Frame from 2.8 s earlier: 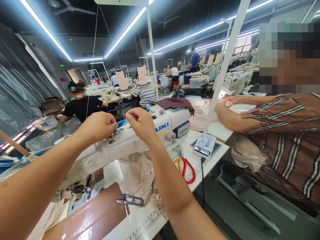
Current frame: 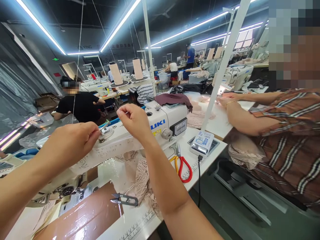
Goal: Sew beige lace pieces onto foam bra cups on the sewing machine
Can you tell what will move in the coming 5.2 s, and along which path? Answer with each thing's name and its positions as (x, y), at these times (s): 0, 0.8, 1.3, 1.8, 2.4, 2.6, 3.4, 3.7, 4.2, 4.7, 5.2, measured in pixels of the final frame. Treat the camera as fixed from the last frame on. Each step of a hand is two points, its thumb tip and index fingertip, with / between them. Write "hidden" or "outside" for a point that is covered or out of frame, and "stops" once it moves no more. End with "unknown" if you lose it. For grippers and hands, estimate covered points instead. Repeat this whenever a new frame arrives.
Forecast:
foam bra cup with beige lace: hidden hidden outside outside outside outside outside outside outside (60, 239) (55, 239)

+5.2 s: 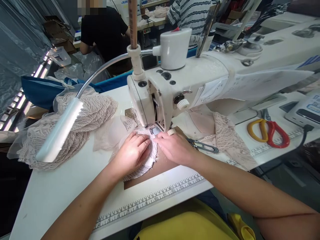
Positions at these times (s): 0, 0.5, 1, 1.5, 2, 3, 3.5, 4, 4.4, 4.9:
foam bra cup with beige lace: (143, 157) (143, 155) (138, 151) (138, 152) (138, 152) (138, 149) (138, 147) (138, 146) (137, 144) (134, 142)
left hand: (148, 149)/(152, 142) (148, 149)/(150, 140) (129, 149)/(125, 154) (140, 149)/(139, 146) (139, 148)/(137, 143) (139, 145)/(136, 137) (138, 145)/(135, 140) (137, 145)/(135, 140) (136, 145)/(134, 145) (126, 156)/(117, 164)
right hand: (161, 142)/(156, 143) (161, 142)/(154, 141) (155, 159)/(156, 157) (156, 151)/(155, 150) (161, 144)/(157, 145) (162, 143)/(156, 142) (162, 143)/(154, 141) (162, 142)/(156, 142) (161, 142)/(155, 140) (162, 141)/(155, 140)

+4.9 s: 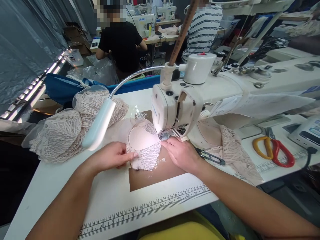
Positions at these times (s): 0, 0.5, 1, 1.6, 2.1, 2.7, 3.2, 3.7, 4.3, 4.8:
foam bra cup with beige lace: (143, 145) (142, 146) (145, 148) (145, 149) (147, 151) (150, 156) (150, 157) (150, 154) (149, 154) (147, 148)
left hand: (137, 157)/(127, 164) (145, 124)/(152, 121) (141, 135)/(141, 139) (138, 136)/(140, 138) (142, 143)/(151, 139) (144, 149)/(152, 147) (145, 150)/(151, 152) (147, 151)/(152, 154) (151, 150)/(155, 144) (142, 143)/(146, 144)
right hand: (170, 147)/(162, 145) (167, 150)/(157, 148) (166, 150)/(157, 148) (167, 150)/(159, 149) (168, 149)/(161, 152) (166, 149)/(161, 152) (167, 149)/(162, 152) (169, 150)/(162, 152) (168, 152)/(166, 153) (164, 154)/(160, 150)

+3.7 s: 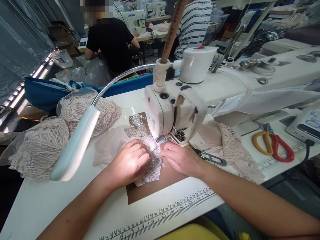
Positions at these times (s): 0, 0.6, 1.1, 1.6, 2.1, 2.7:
foam bra cup with beige lace: (147, 161) (146, 161) (144, 154) (145, 206) (152, 198) (158, 199)
left hand: (144, 158)/(149, 161) (148, 156)/(153, 149) (139, 149)/(142, 149) (145, 200)/(145, 182) (145, 177)/(145, 177) (147, 182)/(148, 195)
right hand: (168, 154)/(161, 157) (167, 156)/(164, 157) (163, 159)/(159, 155) (163, 163)/(160, 164) (160, 183)/(157, 165) (167, 180)/(172, 186)

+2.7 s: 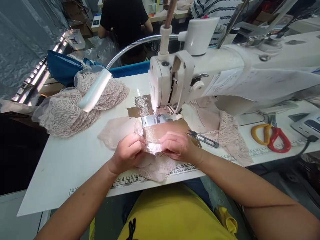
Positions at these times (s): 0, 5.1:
foam bra cup with beige lace: (151, 158) (128, 141)
right hand: (161, 146)/(165, 152) (182, 166)/(185, 167)

